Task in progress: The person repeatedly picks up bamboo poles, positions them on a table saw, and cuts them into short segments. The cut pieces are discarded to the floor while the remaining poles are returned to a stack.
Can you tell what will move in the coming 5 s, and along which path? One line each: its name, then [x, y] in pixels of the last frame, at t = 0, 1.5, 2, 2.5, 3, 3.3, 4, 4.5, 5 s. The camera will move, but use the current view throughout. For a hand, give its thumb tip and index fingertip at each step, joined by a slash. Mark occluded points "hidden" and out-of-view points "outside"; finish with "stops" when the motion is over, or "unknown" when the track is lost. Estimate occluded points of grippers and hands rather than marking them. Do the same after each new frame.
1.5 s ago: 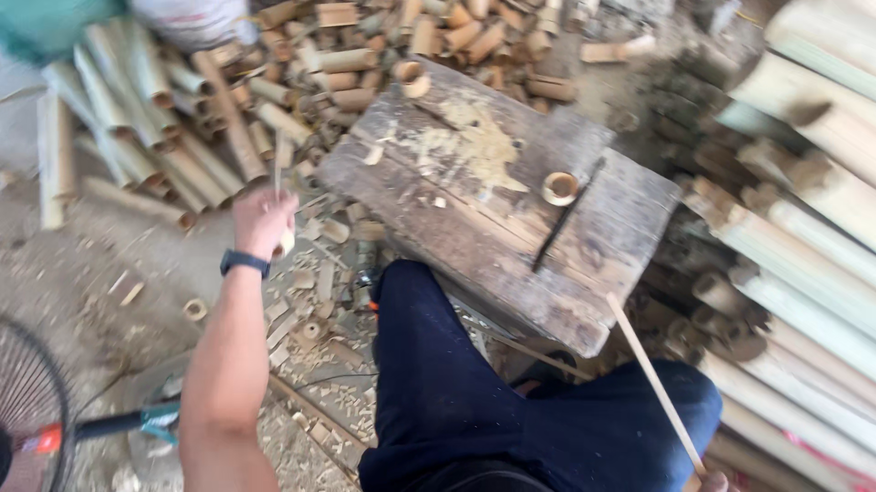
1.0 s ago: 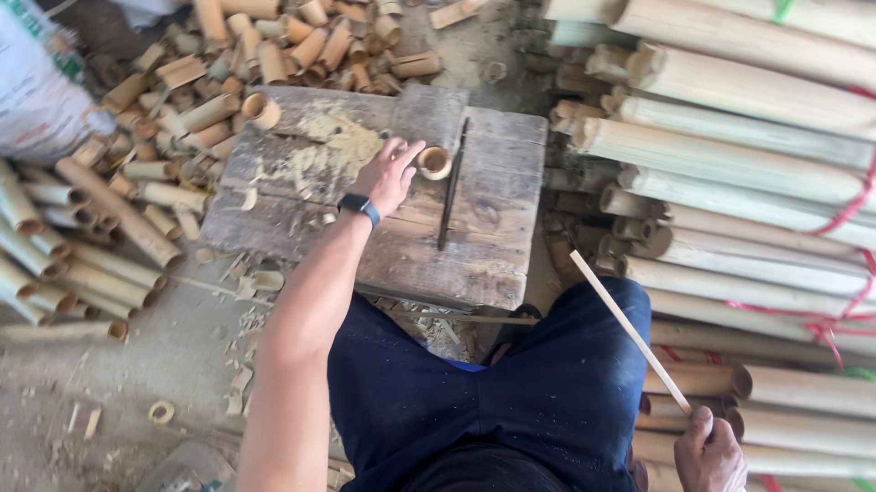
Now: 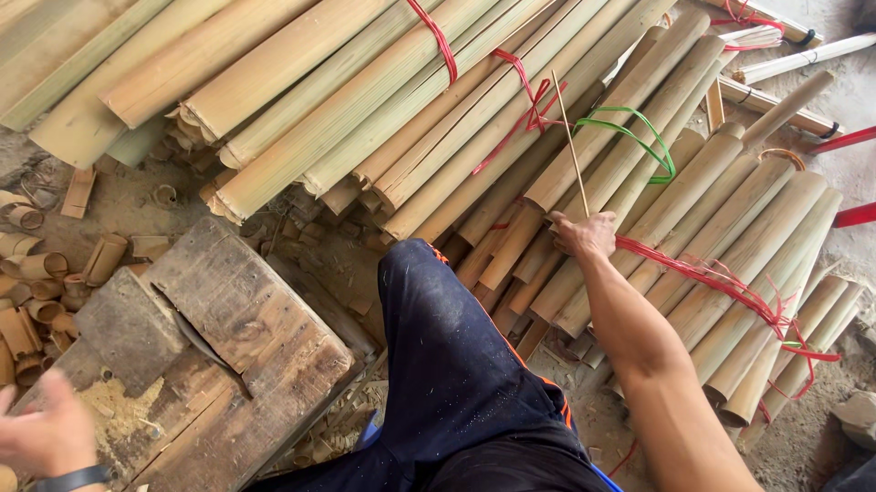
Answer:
thin bamboo measuring stick: [571, 148] hidden hidden hidden [352, 288] [346, 269] hidden hidden hidden
thick tan bamboo pole: [639, 133] [367, 379] [381, 342] [326, 372] [377, 290] [363, 286] [354, 269] [351, 271] [347, 258]
left hand: [69, 373]/[25, 372] outside [253, 473]/[245, 471] [289, 376]/[271, 331] [344, 324]/[346, 320] [359, 315]/[313, 295] [331, 295]/[309, 278] [351, 298]/[309, 282] [338, 291]/[306, 277]
right hand: [556, 216]/[596, 227] [391, 357]/[378, 339] [368, 335]/[372, 323] [402, 356]/[364, 329] [426, 283]/[407, 254] [415, 271]/[391, 239] [402, 262]/[380, 223] [400, 266]/[401, 212] [378, 259]/[392, 208]

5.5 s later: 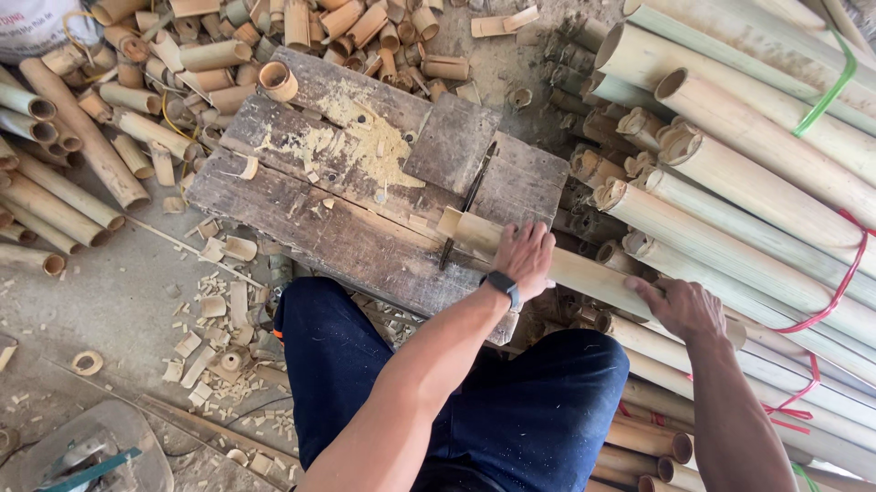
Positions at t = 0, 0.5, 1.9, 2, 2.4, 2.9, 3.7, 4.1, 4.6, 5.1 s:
thin bamboo measuring stick: hidden [594, 299] outside outside outside [680, 455] hidden hidden hidden [575, 342]
thick tan bamboo pole: [591, 277] [554, 356] hidden hidden hidden hidden hidden hidden hidden hidden
slender yellow-green bamboo pole: outside outside outside outside outside outside [607, 424] [611, 425] [592, 403] [596, 371]
curved bamboo offcut: [449, 221] [449, 221] [449, 221] [449, 221] [449, 221] [449, 221] [449, 221] [449, 221] [449, 221] [422, 220]
left hand: [551, 284]/[543, 238] [419, 369]/[420, 329] [535, 341]/[541, 313] [587, 369]/[595, 344] [647, 448]/[655, 427] outside/[685, 438] [419, 328]/[422, 319] [424, 323]/[429, 322] [429, 258]/[429, 241] [415, 199]/[418, 192]
right hand: [625, 284]/[649, 299] [627, 338]/[644, 335] [673, 469]/outside outside outside [652, 443]/[627, 448] [623, 432]/[624, 409] [621, 428]/[622, 406] [626, 451]/[641, 421] [638, 419]/[650, 390]

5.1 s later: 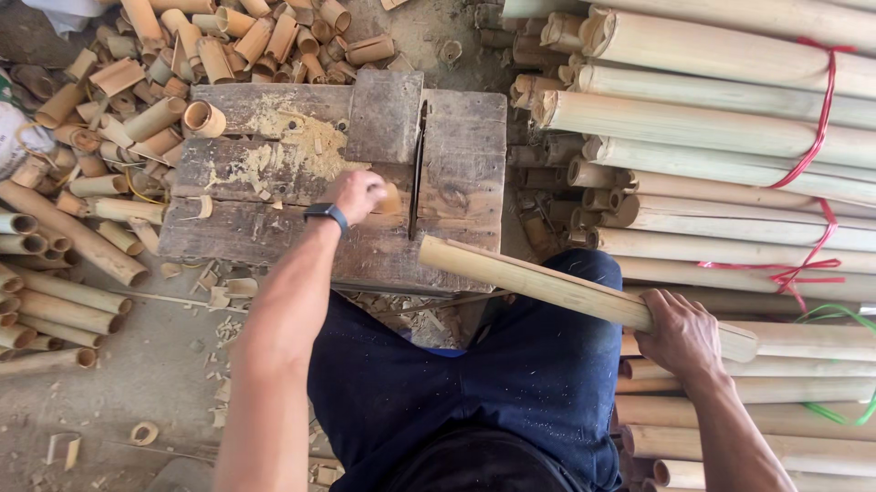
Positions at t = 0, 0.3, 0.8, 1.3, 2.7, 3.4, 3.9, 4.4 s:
thin bamboo measuring stick: [561, 275] [552, 231] [557, 213] [563, 210] hidden [439, 255] [570, 266] [666, 274]
slender yellow-green bamboo pole: [586, 297] [566, 249] [560, 226] [565, 225] [559, 290] [227, 297] outside hidden
left hand: [374, 182]/[375, 174] [437, 194]/[435, 185] [524, 240]/[517, 197] [529, 234]/[515, 193] [443, 322]/[422, 296] [268, 430]/[252, 416] [85, 377]/[95, 396] [314, 266]/[306, 253]
right hand: [641, 331]/[646, 300] [617, 279]/[622, 249] [614, 253]/[620, 222] [608, 253]/[630, 218] [612, 258]/[633, 271] [505, 256]/[533, 262] unknown

